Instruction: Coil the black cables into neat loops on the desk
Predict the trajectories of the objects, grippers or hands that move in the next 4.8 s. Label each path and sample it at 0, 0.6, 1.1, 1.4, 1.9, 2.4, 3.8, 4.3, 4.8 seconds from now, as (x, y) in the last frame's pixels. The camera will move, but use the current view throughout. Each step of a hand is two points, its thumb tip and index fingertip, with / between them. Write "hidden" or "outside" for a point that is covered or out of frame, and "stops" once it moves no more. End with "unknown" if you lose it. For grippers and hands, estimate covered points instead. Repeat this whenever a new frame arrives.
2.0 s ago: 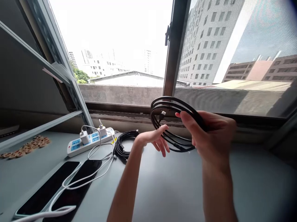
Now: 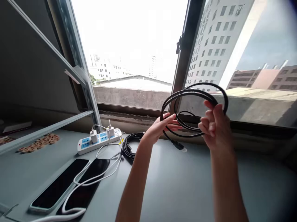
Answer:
black coiled cable: (194, 112) (183, 123) (189, 133) (180, 128) (179, 126) (176, 129) (174, 127) (177, 132) (173, 157)
left hand: (177, 115)/(178, 115) (174, 110)/(171, 114) (185, 119)/(179, 122) (186, 120)/(176, 126) (181, 113)/(161, 129) (170, 107)/(161, 117) (173, 110)/(160, 122) (180, 124)/(169, 120) (163, 147)/(162, 144)
right hand: (218, 104)/(204, 102) (195, 111)/(204, 94) (192, 116)/(189, 110) (185, 116)/(186, 114) (181, 120)/(185, 133) (186, 116)/(180, 124) (182, 123)/(186, 111) (181, 120)/(181, 121) (174, 143)/(174, 141)

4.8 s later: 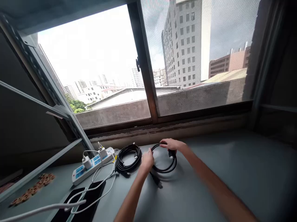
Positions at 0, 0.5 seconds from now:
left hand: (152, 152)/(152, 150) (175, 167)/(167, 151)

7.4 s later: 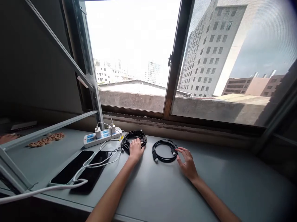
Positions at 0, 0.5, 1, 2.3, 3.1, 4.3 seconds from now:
black coiled cable: (134, 140) (134, 139) (135, 139) (136, 136) (158, 125) (183, 129)
left hand: (144, 146)/(141, 143) (142, 141)/(140, 144) (143, 142)/(140, 144) (141, 139)/(140, 137) (175, 109)/(169, 112) (187, 112)/(184, 118)
right hand: (178, 155)/(175, 150) (178, 155)/(175, 151) (179, 156)/(175, 151) (180, 156)/(176, 152) (188, 139)/(179, 143) (208, 111)/(197, 116)

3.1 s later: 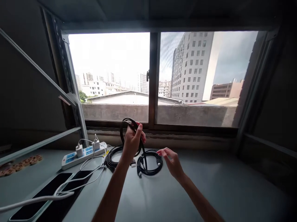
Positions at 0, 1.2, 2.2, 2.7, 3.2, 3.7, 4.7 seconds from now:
black coiled cable: (133, 139) (151, 140) (146, 127) (146, 131) (143, 121) (150, 132) (165, 136)
left hand: (143, 123)/(141, 126) (150, 126)/(151, 131) (119, 118)/(122, 121) (102, 116)/(107, 129) (90, 125)/(95, 131) (95, 121)/(100, 132) (154, 126)/(149, 135)
right hand: (163, 149)/(158, 155) (166, 124)/(161, 128) (182, 122)/(180, 116) (204, 122)/(198, 118) (216, 126)/(212, 117) (239, 129)/(237, 124) (162, 132)/(169, 121)

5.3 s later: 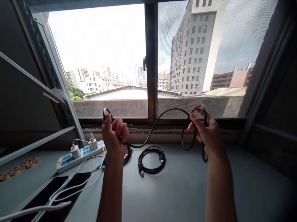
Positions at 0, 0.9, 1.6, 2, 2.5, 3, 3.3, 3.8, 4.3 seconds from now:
black coiled cable: (155, 126) (151, 138) (145, 137) (166, 140) (157, 137) (175, 132) (180, 121) (172, 115) (164, 123)
left hand: (113, 111)/(115, 125) (145, 119)/(138, 114) (125, 114)/(133, 119) (159, 131)/(150, 123) (148, 121)/(140, 137) (164, 127)/(159, 136) (173, 134)/(180, 148) (158, 119)/(163, 131) (149, 120)/(149, 124)
right hand: (189, 114)/(192, 108) (158, 127)/(164, 111) (165, 122)/(162, 120) (169, 128)/(164, 125) (166, 126)/(163, 126) (185, 119)/(198, 137) (195, 118)/(208, 142) (188, 114)/(192, 126) (173, 120)/(185, 102)

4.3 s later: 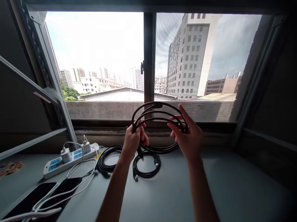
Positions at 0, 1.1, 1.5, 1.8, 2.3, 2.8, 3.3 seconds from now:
black coiled cable: (160, 126) (164, 140) (160, 145) (153, 146) (145, 147) (150, 147) (148, 163)
left hand: (145, 123)/(145, 127) (150, 123)/(153, 121) (158, 128)/(157, 133) (147, 125)/(148, 121) (140, 124)/(140, 128) (140, 142)/(139, 135) (142, 151)/(140, 150)
right hand: (168, 123)/(179, 106) (164, 124)/(163, 122) (160, 127)/(161, 129) (156, 133)/(155, 121) (149, 129)/(150, 130) (155, 134)/(154, 131) (156, 154)/(156, 152)

